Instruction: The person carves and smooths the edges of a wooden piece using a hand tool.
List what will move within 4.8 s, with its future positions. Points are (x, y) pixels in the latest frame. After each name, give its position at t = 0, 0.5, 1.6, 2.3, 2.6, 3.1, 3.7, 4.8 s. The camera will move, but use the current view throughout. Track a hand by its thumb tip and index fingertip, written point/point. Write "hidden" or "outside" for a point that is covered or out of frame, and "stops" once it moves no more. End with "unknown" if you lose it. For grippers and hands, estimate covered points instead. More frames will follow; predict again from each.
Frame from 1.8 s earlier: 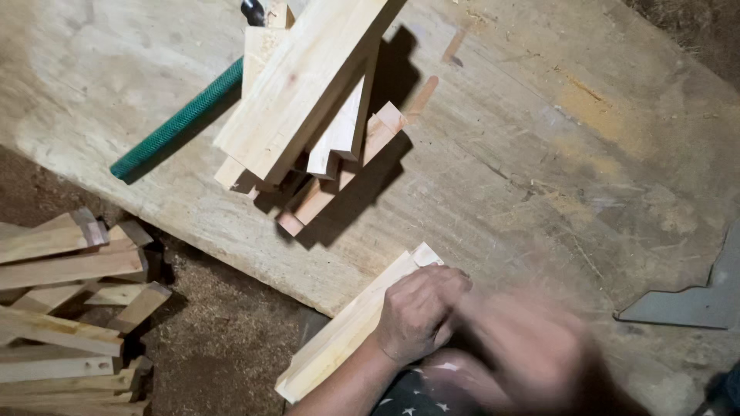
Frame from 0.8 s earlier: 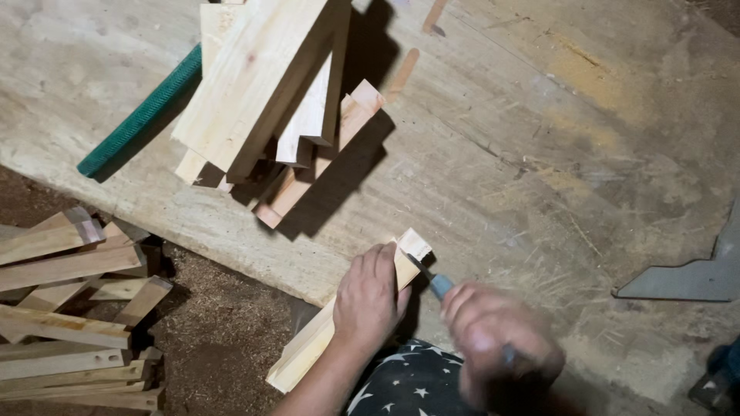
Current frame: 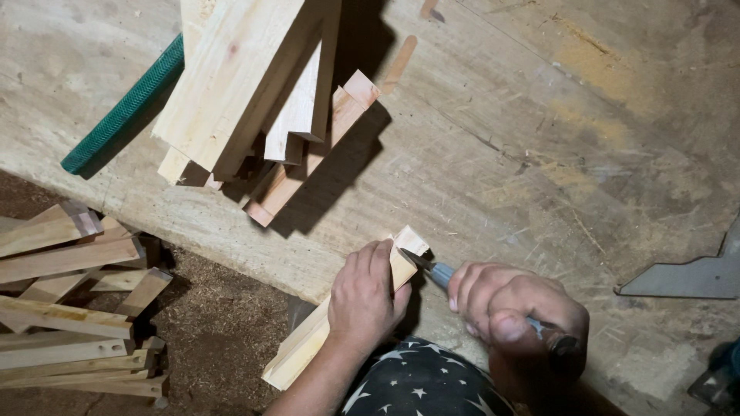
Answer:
chisel with blue handle: (462, 287) (438, 292) hidden (488, 276) (575, 269) (513, 295) (477, 289) (472, 296)
pale wooden piece with tenons: (343, 309) (341, 312) (326, 335) (337, 307) (340, 306) stops
left hand: (403, 284)/(383, 239) (402, 285)/(384, 241) (419, 283)/(420, 263) (393, 289)/(379, 244) (391, 286)/(377, 242) (385, 276)/(364, 249) (418, 274)/(370, 246) (420, 269)/(373, 244)
right hand: (504, 322)/(495, 335) (447, 345)/(463, 349) (372, 393)/(399, 301) (515, 264)/(499, 290) (648, 281)/(606, 272) (538, 332)/(524, 311) (471, 293)/(473, 276) (463, 297)/(460, 275)

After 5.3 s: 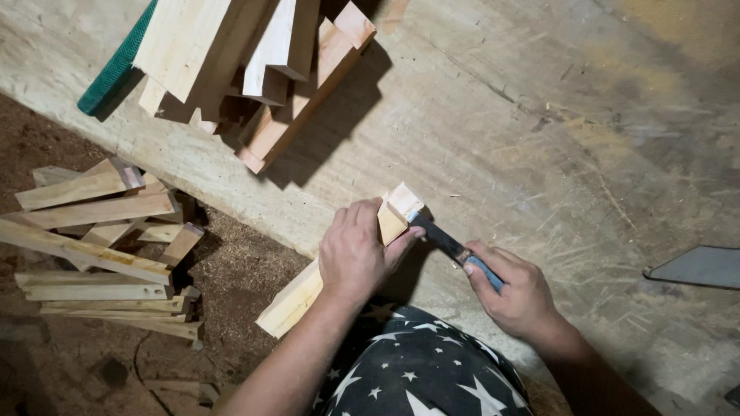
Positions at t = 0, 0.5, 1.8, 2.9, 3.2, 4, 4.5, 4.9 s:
chisel with blue handle: (481, 269) (474, 270) (470, 268) (464, 257) (466, 259) (507, 261) (497, 323) (480, 369)
pale wooden piece with tenons: (338, 261) (338, 261) (337, 263) (338, 260) (338, 261) (372, 273) (357, 344) (315, 399)
left hand: (421, 234)/(375, 203) (420, 232)/(375, 201) (419, 232)/(373, 201) (419, 228)/(377, 201) (420, 230)/(375, 200) (383, 307)/(371, 261) outside/(358, 339) outside/(327, 335)
right hand: (467, 266)/(466, 242) (462, 264)/(463, 242) (458, 267)/(458, 243) (453, 256)/(451, 232) (450, 254)/(453, 229) (466, 269)/(469, 270) (438, 333)/(448, 297) (443, 378)/(433, 331)

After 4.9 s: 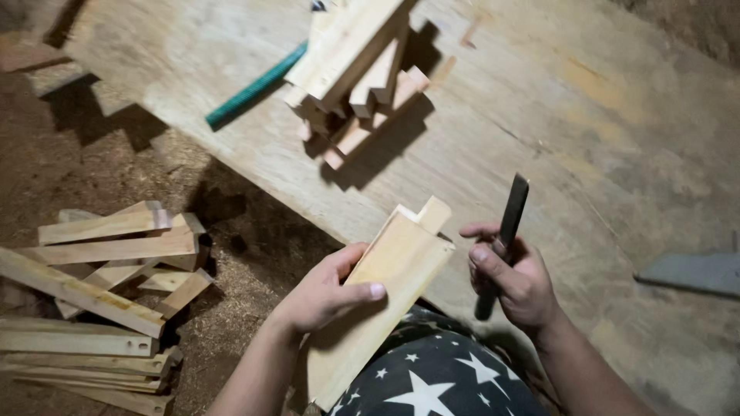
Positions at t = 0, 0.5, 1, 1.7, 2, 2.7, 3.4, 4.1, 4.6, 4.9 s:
chisel with blue handle: (502, 247) (514, 284) (506, 296) (530, 270) (531, 265) (532, 268) (512, 285) (502, 292) (494, 291) (496, 273)
pale wooden piece with tenons: (376, 303) (347, 270) (205, 150) (213, 55) stops
pale wooden piece with tenons and a knot: (353, 32) (353, 32) (353, 32) (353, 32) (353, 32) (353, 32) (404, 35) (341, 258) (364, 252) (375, 255)
left hand: (379, 290)/(388, 253) (360, 276)/(331, 258) (205, 134)/(191, 137) outside outside outside (390, 89)/(366, 2) (299, 316)/(338, 234) (355, 321)/(351, 239) (364, 286)/(369, 231)
right hand: (479, 252)/(467, 237) (493, 286)/(500, 281) (483, 287)/(497, 286) (512, 269)/(522, 276) (509, 260)/(521, 270) (513, 262)/(527, 269) (495, 278)/(506, 289) (480, 279)/(485, 291) (476, 273)/(477, 282) (481, 256)/(474, 261)

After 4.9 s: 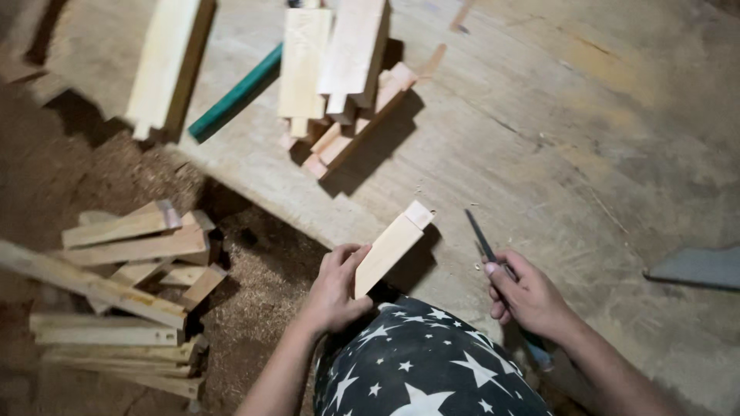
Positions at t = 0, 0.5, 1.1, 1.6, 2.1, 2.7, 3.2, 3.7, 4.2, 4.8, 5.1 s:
chisel with blue handle: (506, 283) (482, 277) (466, 275) (467, 275) (473, 283) (474, 280) (483, 292) (483, 283) (479, 300) (480, 294) (488, 303)
pale wooden piece with tenons and a knot: (376, 268) (361, 286) (361, 301) (362, 307) (363, 307) (363, 312) (360, 312) (364, 313) (362, 305) (359, 309) (360, 311)
left hand: (366, 304)/(368, 243) (395, 272)/(385, 222) (394, 283)/(387, 224) (399, 292)/(391, 226) (400, 290)/(391, 228) (402, 298)/(391, 230) (402, 294)/(387, 233) (401, 297)/(390, 235) (399, 288)/(389, 231) stops
right hand: (491, 266)/(483, 267) (470, 272)/(459, 249) (459, 274)/(445, 264) (452, 273)/(439, 259) (450, 278)/(441, 266) (452, 270)/(438, 264) (463, 274)/(455, 268) (453, 272)/(440, 266) (459, 277)/(446, 261) (451, 277)/(437, 259) (463, 275)/(451, 263)

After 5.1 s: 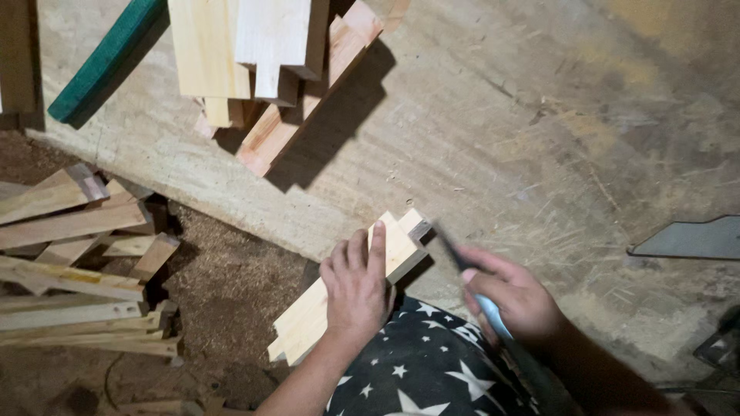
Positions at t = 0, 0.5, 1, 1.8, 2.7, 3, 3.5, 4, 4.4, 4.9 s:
chisel with blue handle: (491, 312) (488, 312) (485, 307) (471, 300) (505, 308) (507, 301) (507, 299) (503, 297) (503, 296) (510, 226)
pale wooden piece with tenons and a knot: (347, 288) (344, 287) (344, 286) (345, 282) (336, 258) (335, 269) (329, 306) (331, 311) (333, 315) (360, 281)
left hand: (389, 283)/(376, 224) (387, 283)/(374, 224) (380, 277)/(375, 221) (381, 271)/(376, 220) (366, 264)/(329, 215) (349, 274)/(325, 225) (322, 257)/(359, 247) (322, 257)/(358, 254) (326, 261)/(367, 257) (383, 299)/(349, 221)
right hand: (465, 280)/(450, 256) (455, 285)/(436, 257) (452, 286)/(436, 257) (438, 278)/(425, 255) (469, 274)/(463, 241) (472, 269)/(469, 237) (476, 268)/(471, 236) (471, 264)/(471, 234) (472, 265)/(472, 235) (489, 219)/(514, 175)

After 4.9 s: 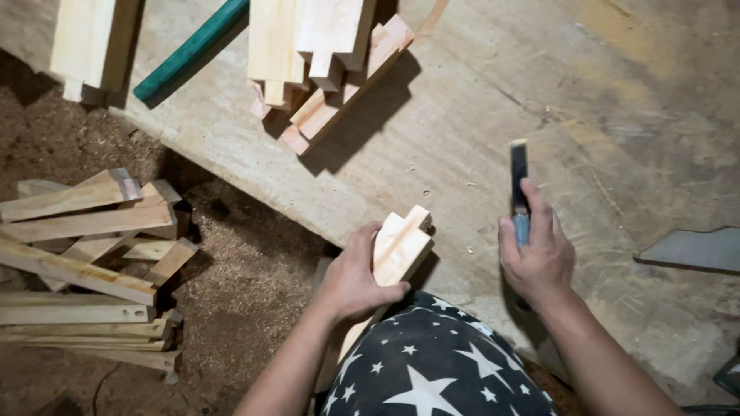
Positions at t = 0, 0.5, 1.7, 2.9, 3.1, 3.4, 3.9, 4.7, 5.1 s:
chisel with blue handle: (521, 231) (515, 242) (491, 297) (501, 292) (497, 292) (491, 294) (491, 300) (517, 282) (550, 275)
pale wooden piece with tenons and a knot: (382, 277) (374, 267) (369, 280) (372, 280) (372, 277) (369, 279) (368, 277) (365, 267) (301, 213)
left hand: (404, 294)/(375, 224) (392, 276)/(373, 228) (400, 297)/(398, 222) (403, 296)/(401, 222) (404, 291)/(401, 223) (401, 296)/(397, 223) (400, 292)/(398, 225) (392, 284)/(386, 211) (276, 191)/(286, 192)
right hand: (502, 225)/(523, 186) (501, 231)/(515, 195) (477, 283)/(457, 268) (470, 270)/(454, 255) (468, 271)/(452, 256) (471, 274)/(454, 255) (468, 267)/(446, 252) (502, 251)/(489, 233) (537, 237)/(532, 213)

